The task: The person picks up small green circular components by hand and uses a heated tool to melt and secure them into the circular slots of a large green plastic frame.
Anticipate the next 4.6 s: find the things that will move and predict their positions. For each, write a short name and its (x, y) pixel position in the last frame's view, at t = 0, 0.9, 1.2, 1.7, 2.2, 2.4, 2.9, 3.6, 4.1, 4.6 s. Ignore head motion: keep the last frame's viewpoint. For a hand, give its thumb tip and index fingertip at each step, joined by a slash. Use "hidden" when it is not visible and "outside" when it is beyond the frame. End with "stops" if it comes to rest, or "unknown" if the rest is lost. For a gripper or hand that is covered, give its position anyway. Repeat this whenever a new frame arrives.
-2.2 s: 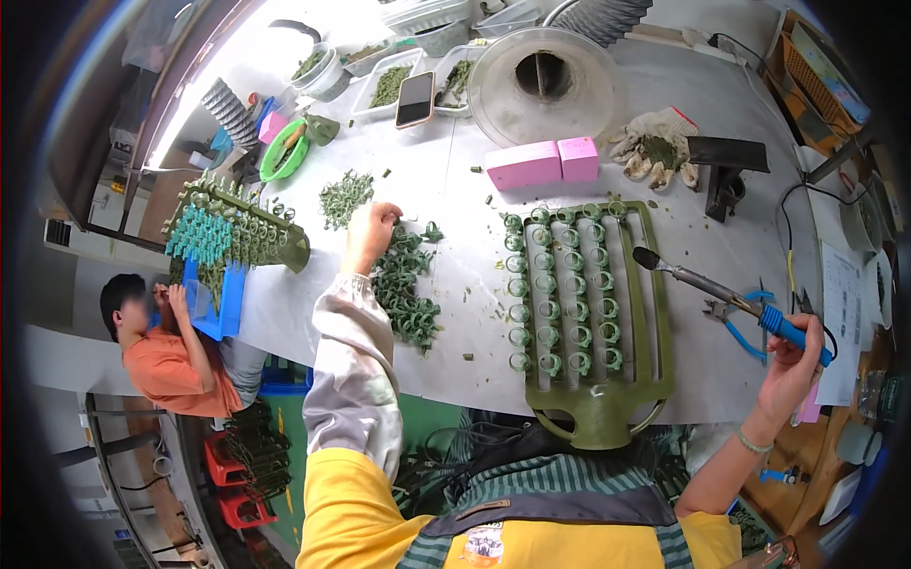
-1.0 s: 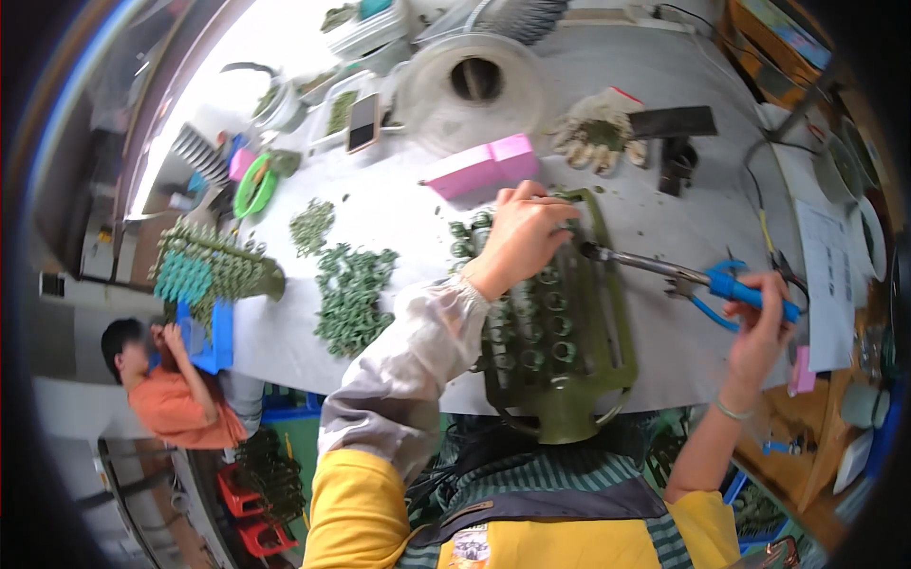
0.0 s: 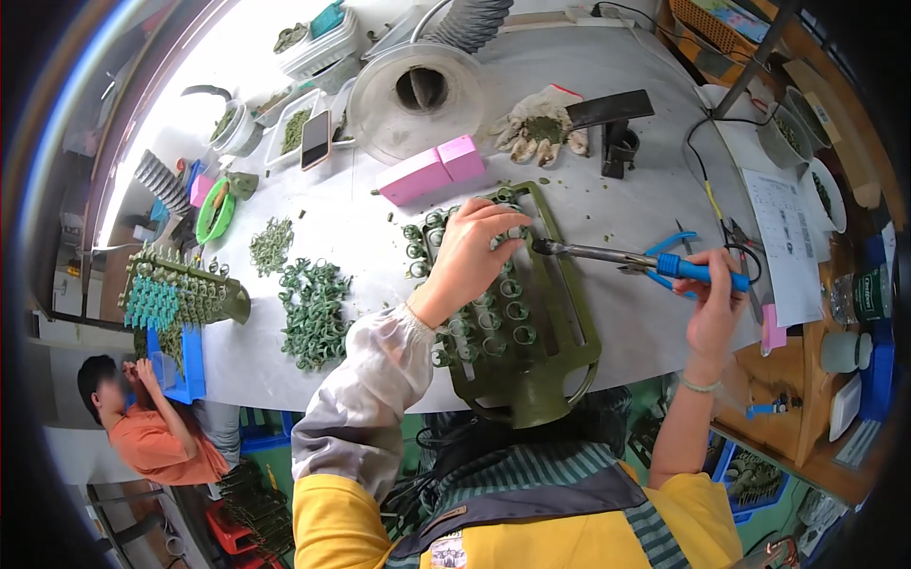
blue-handled soldering iron: (643, 260) (653, 279) (657, 280) (661, 285) (649, 278) (636, 272) (659, 293) (666, 297) (658, 300) (655, 298)
small green ring: hidden hidden hidden (369, 263) (529, 256) stops
small green ring: hidden hidden hidden hidden hidden hidden hidden (433, 252) (540, 280) (538, 283)
left hand: (519, 244)/(527, 221) (339, 275)/(337, 270) (348, 273)/(337, 273) (375, 270)/(368, 257) (528, 267)/(536, 245) (525, 269)/(536, 249) (360, 237)/(353, 225) (434, 268)/(437, 247) (536, 292)/(542, 269) (537, 292)/(544, 274)
right hand: (717, 254)/(698, 262) (742, 264)/(722, 280) (748, 269)/(725, 284) (752, 276)/(728, 291) (723, 269)/(702, 280) (709, 264)/(689, 277) (751, 278)/(732, 293) (755, 285)/(733, 299) (736, 286)/(716, 296) (731, 282)/(711, 295)

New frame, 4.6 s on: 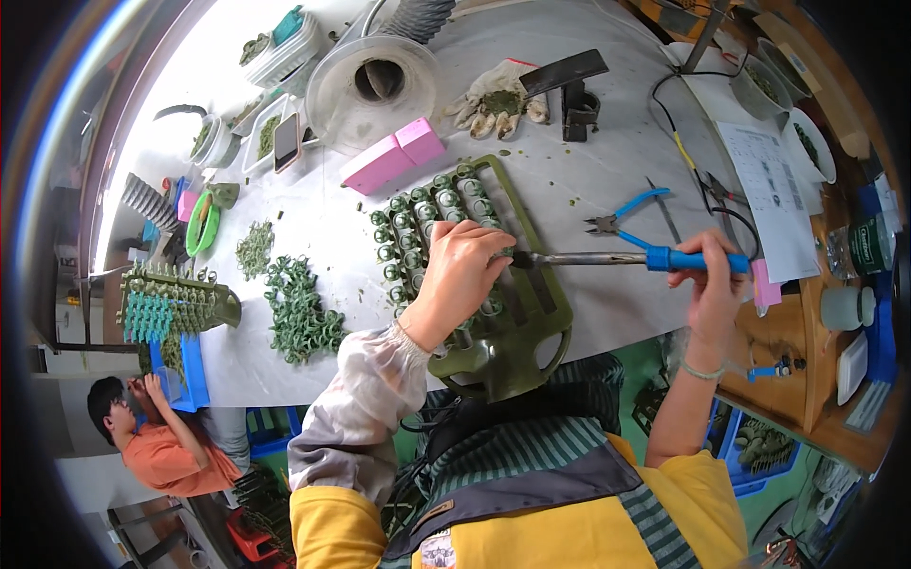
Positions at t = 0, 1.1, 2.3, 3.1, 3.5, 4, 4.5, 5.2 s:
blue-handled soldering iron: (629, 259) (660, 276) (636, 268) (662, 284) (663, 288) (647, 285) (681, 286) (684, 249)
small green ring: hidden (340, 250) (522, 271) (513, 271) stops
small green ring: hidden hidden hidden hidden (469, 295) (535, 294) (521, 295) (521, 295)
left hand: (507, 263)/(512, 244) (338, 253)/(345, 241) (515, 283)/(524, 264) (342, 297)/(325, 306) (462, 310)/(469, 281) (524, 308)/(535, 286) (431, 291)/(430, 276) (344, 282)/(348, 266)
right hand: (711, 236)/(690, 252) (757, 254)/(737, 269) (712, 243)/(692, 255) (760, 258)/(741, 271) (757, 263)/(737, 278) (729, 258)/(709, 269) (775, 265)/(756, 276) (774, 242)/(754, 252)

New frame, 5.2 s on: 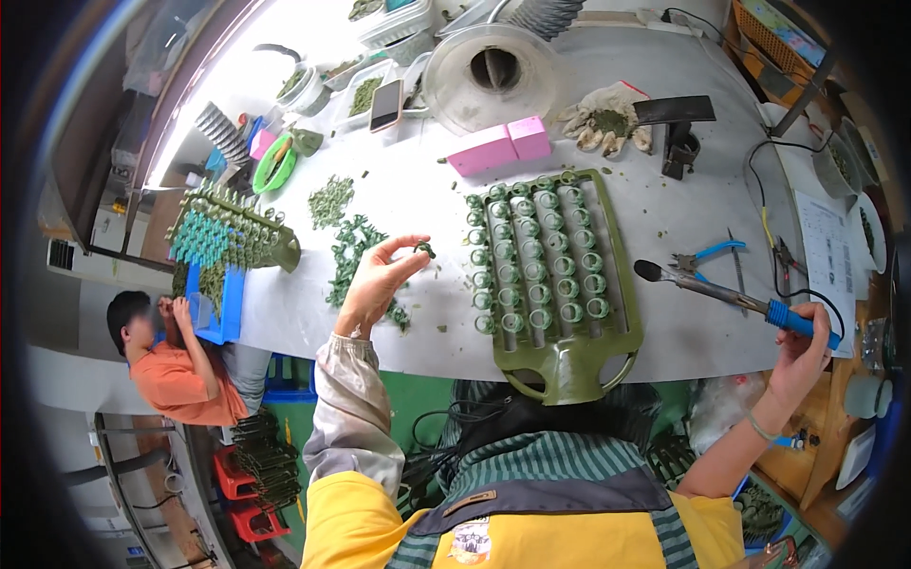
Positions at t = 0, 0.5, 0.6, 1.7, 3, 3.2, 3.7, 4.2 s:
blue-handled soldering iron: (740, 299) (697, 224) (688, 217) (717, 247) (688, 228) (703, 244) (714, 262) (716, 265)
small green ring: (424, 249) (583, 177) stops
small green ring: hidden hidden hidden (374, 231) (595, 197) (593, 201) (592, 193) (592, 193)
left hand: (419, 258)/(424, 243) (582, 186)/(587, 168) (584, 183)/(591, 167) (375, 237)/(371, 241) (588, 204)/(598, 189) (587, 208)/(595, 189) (406, 223)/(389, 213) (532, 217)/(539, 196)
right hand: (818, 309)/(800, 314) (763, 230)/(745, 235) (753, 223)/(734, 228) (797, 264)/(778, 264) (750, 232)/(731, 239) (773, 246)/(754, 253) (794, 268)/(773, 275) (791, 274)/(772, 279)

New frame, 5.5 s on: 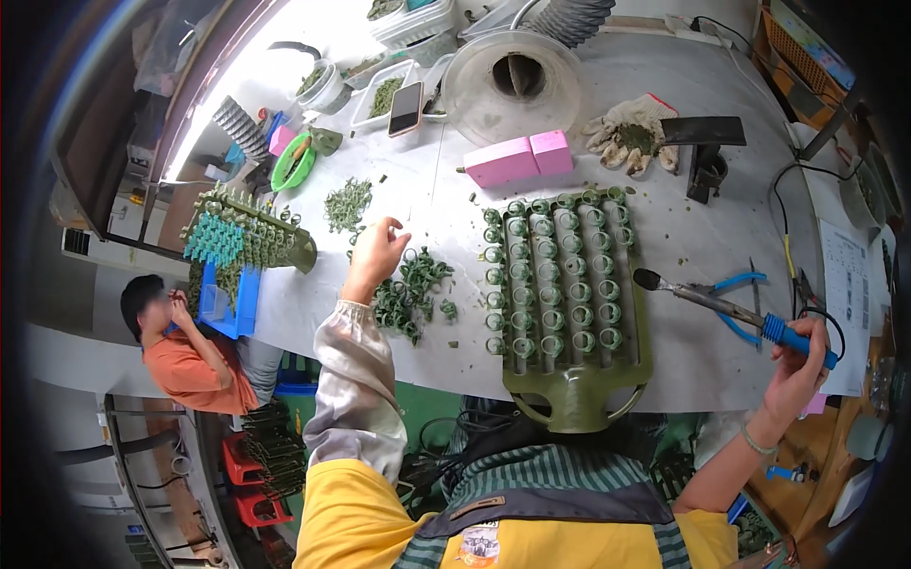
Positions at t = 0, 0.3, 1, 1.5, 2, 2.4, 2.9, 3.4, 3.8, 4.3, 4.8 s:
blue-handled soldering iron: (740, 313) (740, 315) (747, 316) (745, 313) (729, 305) (740, 319) (748, 328) (743, 333) (730, 323) (747, 345) (751, 351)
small green ring: hidden (409, 243) (413, 226) (580, 253) (641, 266) (637, 263) stops
small green ring: hidden hidden hidden hidden hidden hidden hidden (617, 282) (638, 287) stops
left hand: (406, 235)/(401, 232) (411, 235)/(409, 246) (406, 232)/(416, 221) (577, 263)/(584, 244) (621, 268)/(641, 257) (616, 271)/(637, 255) (394, 225)/(381, 215) (611, 292)/(626, 271) (627, 294)/(643, 277) (478, 219)/(482, 207) (418, 237)/(426, 228)
right hand: (819, 327)/(798, 335) (822, 330)/(801, 338) (828, 336)/(807, 339) (820, 331)/(799, 334) (794, 316)/(776, 317) (813, 331)/(795, 334) (828, 346)/(808, 351) (819, 346)/(797, 351) (795, 330)/(779, 330) (827, 358)/(808, 360) (831, 365)/(812, 368)

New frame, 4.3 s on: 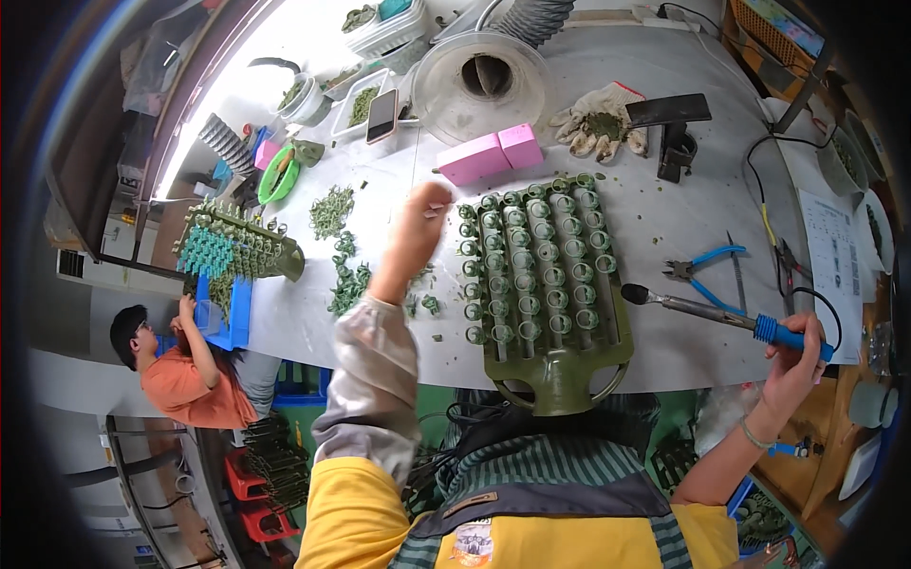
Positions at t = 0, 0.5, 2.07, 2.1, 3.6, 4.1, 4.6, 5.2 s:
blue-handled soldering iron: (732, 319) (737, 324) (739, 337) (739, 337) (755, 341) (769, 309) (779, 293) (779, 287)
large green slotted frame: (552, 292) (552, 292) (552, 292) (552, 292) (552, 292) (557, 286) (540, 278) (559, 271)
small green ring: hidden (404, 230) (615, 287) (615, 287) (615, 287) (615, 287) hidden hidden
left hand: (456, 214)/(459, 202) (401, 235)/(408, 226) (428, 236)/(434, 224) (424, 244)/(430, 231) (520, 317)/(505, 280) (511, 382)/(514, 345) (567, 448)/(563, 368) (642, 360)/(622, 329)
right hand: (817, 324)/(797, 328) (822, 330)/(802, 335) (824, 339)/(807, 340) (825, 339)/(807, 341) (832, 353)/(812, 356) (844, 341)/(825, 341) (851, 335)/(835, 335) (848, 333)/(833, 330)

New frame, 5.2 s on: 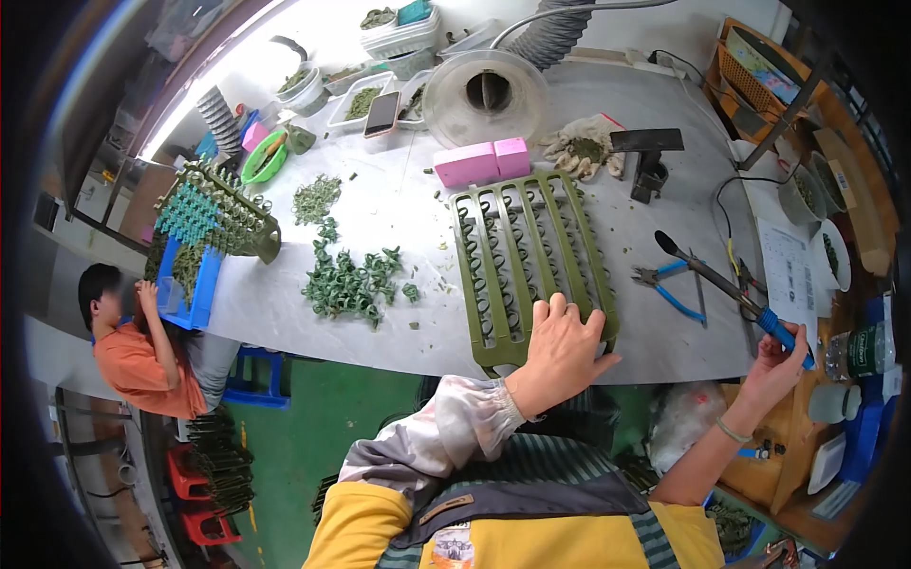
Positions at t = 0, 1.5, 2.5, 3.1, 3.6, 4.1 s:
blue-handled soldering iron: (737, 294) (573, 227) (562, 229) (572, 244) (551, 235) (564, 248)
small green ring: hidden (417, 222) (449, 202) (449, 202) (449, 202) hidden
small green ring: hidden hidden hidden (420, 273) (453, 220) (455, 217)
left hand: (613, 354)/(594, 325) (420, 229)/(426, 219) (441, 208)/(445, 193) (416, 284)/(429, 269) (449, 230)/(459, 211) (442, 223)/(447, 201)
right hand: (803, 331)/(789, 329) (656, 220)/(635, 229) (641, 219)/(619, 231) (654, 235)/(631, 244) (625, 225)/(603, 237) (646, 229)/(624, 244)

